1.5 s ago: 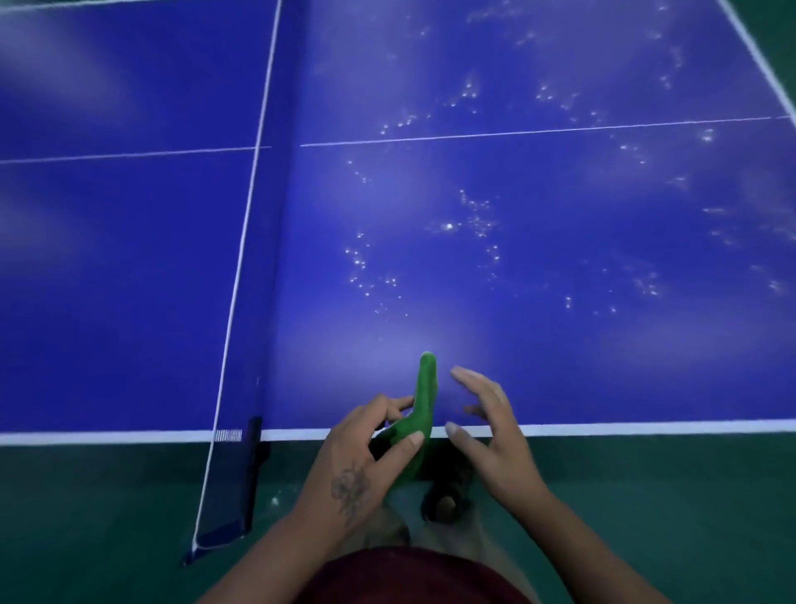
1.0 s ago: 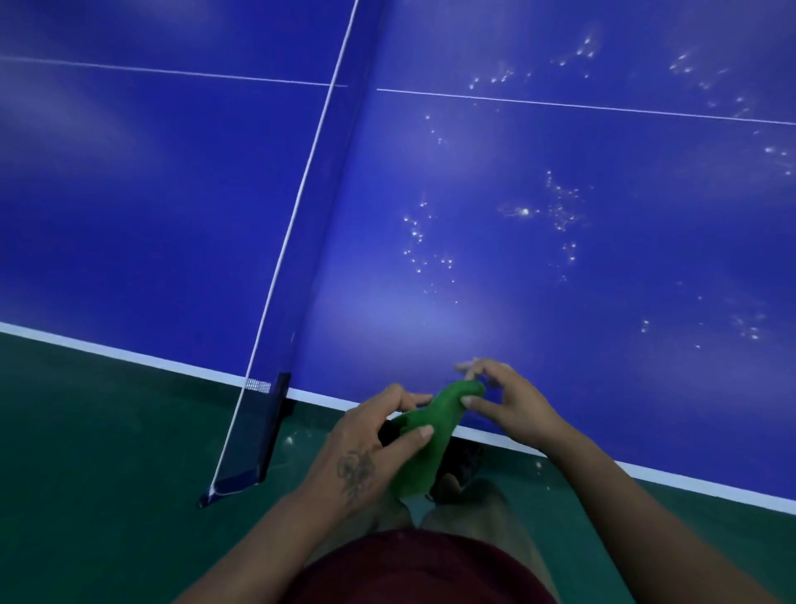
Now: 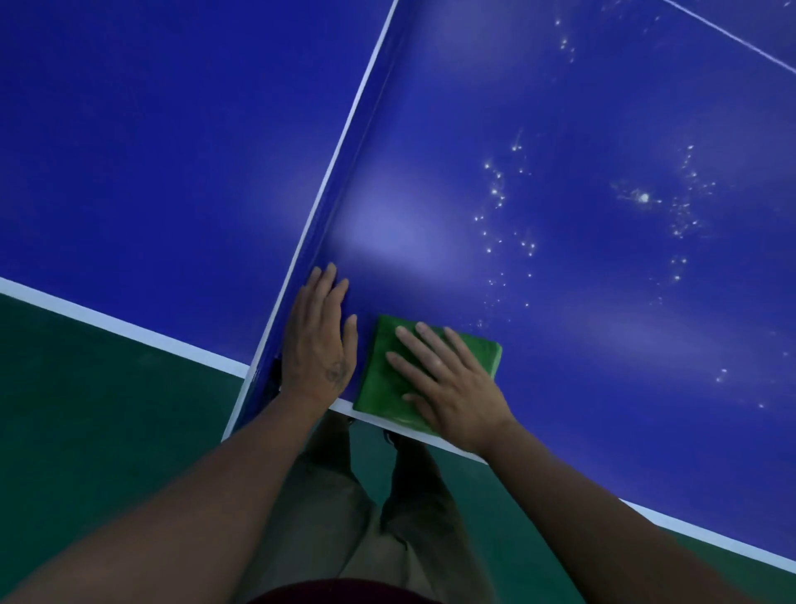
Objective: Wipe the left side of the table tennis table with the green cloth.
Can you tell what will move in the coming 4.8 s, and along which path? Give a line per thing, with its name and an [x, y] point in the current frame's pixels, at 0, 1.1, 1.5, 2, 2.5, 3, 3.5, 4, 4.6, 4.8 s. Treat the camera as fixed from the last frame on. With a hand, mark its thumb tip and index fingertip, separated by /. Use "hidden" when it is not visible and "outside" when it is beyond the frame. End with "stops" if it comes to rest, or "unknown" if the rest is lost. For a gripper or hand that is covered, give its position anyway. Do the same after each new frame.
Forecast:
green cloth: [425, 376] [467, 252] [467, 345] [494, 165] [500, 224] outside [644, 38] [515, 0] [560, 47] [499, 64]
left hand: [349, 311]/[339, 280] [346, 308]/[335, 271] [346, 308]/[335, 271] [390, 235]/[382, 207] [417, 107]/[415, 77] stops
right hand: [408, 388]/[395, 347] [439, 259]/[446, 214] [441, 358]/[427, 316] [466, 166]/[470, 119] [476, 234]/[483, 183] outside [624, 10]/outside outside [542, 11]/outside [468, 48]/[491, 9]

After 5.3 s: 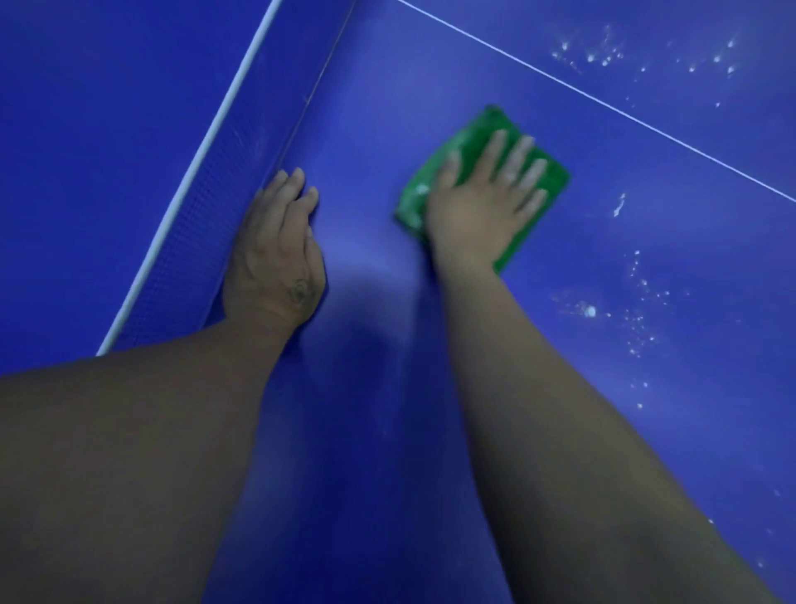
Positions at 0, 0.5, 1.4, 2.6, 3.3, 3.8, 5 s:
green cloth: [483, 192] [559, 262] [514, 312] [478, 541] [426, 578] [515, 439] [568, 318]
left hand: [299, 223]/[300, 190] [290, 341]/[271, 290] [280, 337]/[269, 287] [279, 346]/[268, 291] [281, 347]/[270, 290] [290, 345]/[281, 296] [449, 254]/[419, 205]
right hand: [458, 157]/[513, 135] [528, 239]/[570, 206] [481, 285]/[530, 257] [430, 519]/[473, 475] [375, 569]/[412, 515] [476, 420]/[513, 375] [542, 319]/[566, 271]

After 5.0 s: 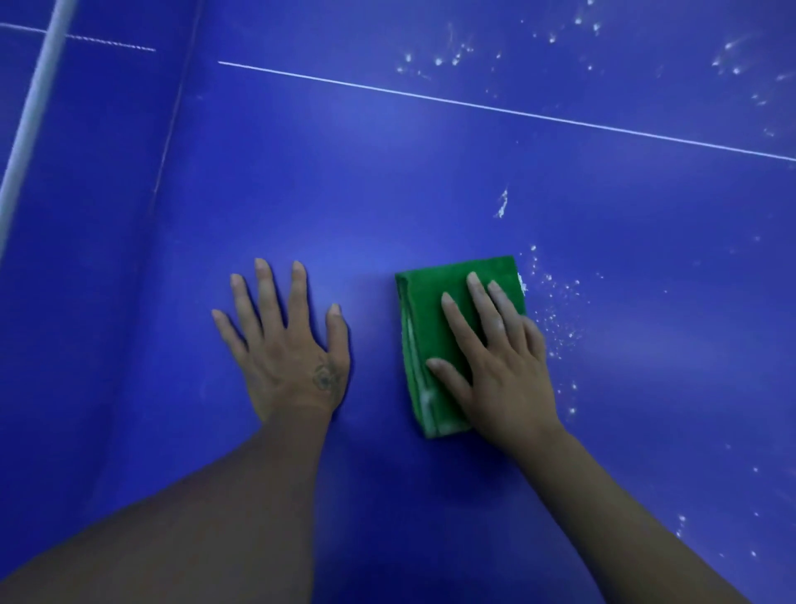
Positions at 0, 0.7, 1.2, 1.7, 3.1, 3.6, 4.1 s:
green cloth: [465, 342] [565, 178] [454, 188] [566, 226] [564, 399] [477, 440] [592, 405]
left hand: [326, 307]/[283, 266] [327, 308]/[283, 265] [330, 308]/[286, 267] [327, 308]/[283, 266] [344, 440]/[310, 397] stops
right hand: [437, 351]/[455, 293] [537, 164]/[582, 130] [423, 168]/[478, 131] [540, 213]/[592, 182] [524, 388]/[560, 336] [429, 434]/[462, 377] [551, 388]/[588, 342]

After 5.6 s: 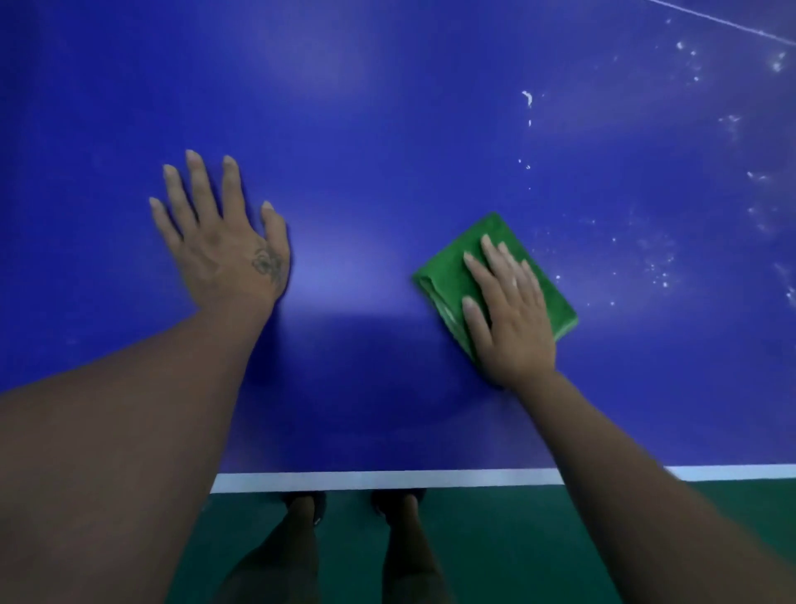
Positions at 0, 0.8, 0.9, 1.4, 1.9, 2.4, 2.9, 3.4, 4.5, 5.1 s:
green cloth: [495, 299] [541, 300] [536, 238] [539, 325] [493, 142] [532, 244] [451, 98] [560, 108] [476, 33] [598, 27]
left hand: [261, 206]/[213, 160] [413, 186]/[362, 147] [410, 186]/[361, 148] [406, 186]/[358, 147] stops
right hand: [469, 295]/[471, 254] [511, 311]/[501, 271] [510, 244]/[504, 205] [508, 343]/[506, 293] [461, 139]/[472, 92] [508, 259]/[517, 211] [423, 102]/[435, 48] [532, 105]/[566, 66] [448, 27]/outside [578, 9]/outside

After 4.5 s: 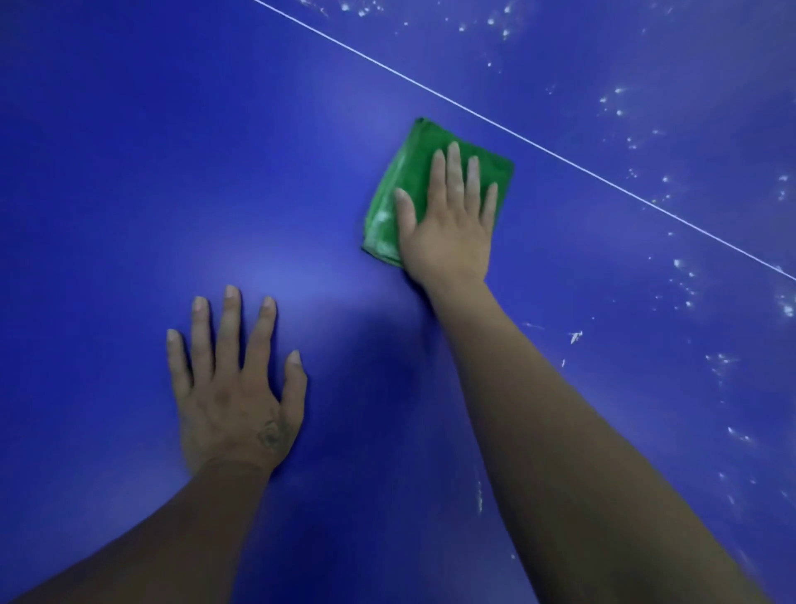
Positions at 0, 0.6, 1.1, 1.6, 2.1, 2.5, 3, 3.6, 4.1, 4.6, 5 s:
green cloth: [438, 201] [582, 222] [428, 288] [462, 284] [496, 375] [417, 446] [491, 437] [509, 585] outside [529, 528] outside
left hand: [287, 353]/[254, 297] [288, 351]/[256, 296] [287, 353]/[255, 298] [287, 352]/[254, 299] [282, 357]/[251, 303] [281, 357]/[252, 304] [292, 374]/[264, 318] [337, 477]/[306, 423] stops
right hand: [403, 189]/[450, 152] [561, 202]/[612, 197] [395, 292]/[430, 240] [435, 272]/[487, 247] [476, 367]/[504, 331] [388, 431]/[433, 386] [460, 422]/[497, 370] [472, 587]/[481, 521] outside [501, 550]/[484, 491] outside

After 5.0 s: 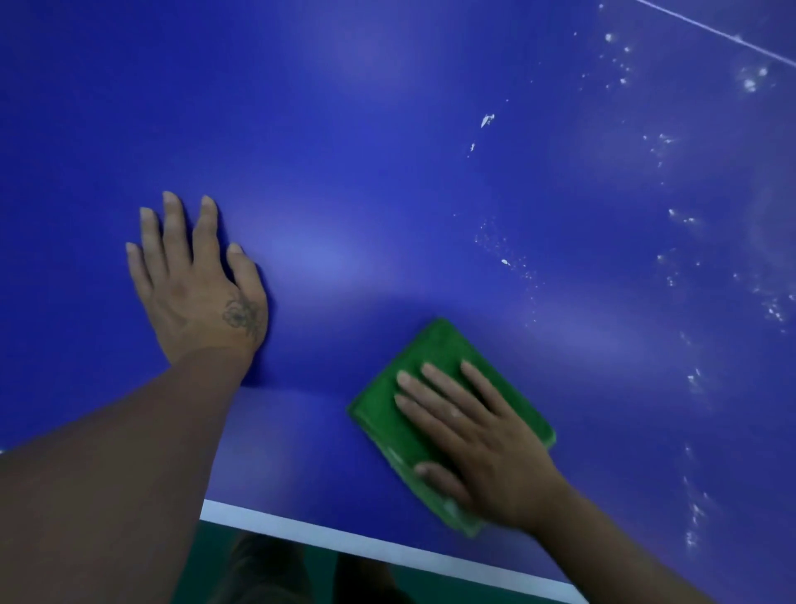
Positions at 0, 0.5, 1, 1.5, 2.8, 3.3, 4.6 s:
green cloth: [450, 426] [471, 300] [474, 494] [419, 254] [447, 171] [527, 70] [476, 49]
left hand: [226, 247]/[190, 199] [228, 247]/[193, 200] [227, 245]/[190, 198] [227, 245]/[190, 198] [350, 51]/[340, 5] stops
right hand: [417, 452]/[409, 386] [438, 325]/[423, 268] [439, 540]/[420, 466] [373, 269]/[388, 206] [424, 168]/[436, 110] [510, 51]/[552, 17] [449, 31]/outside

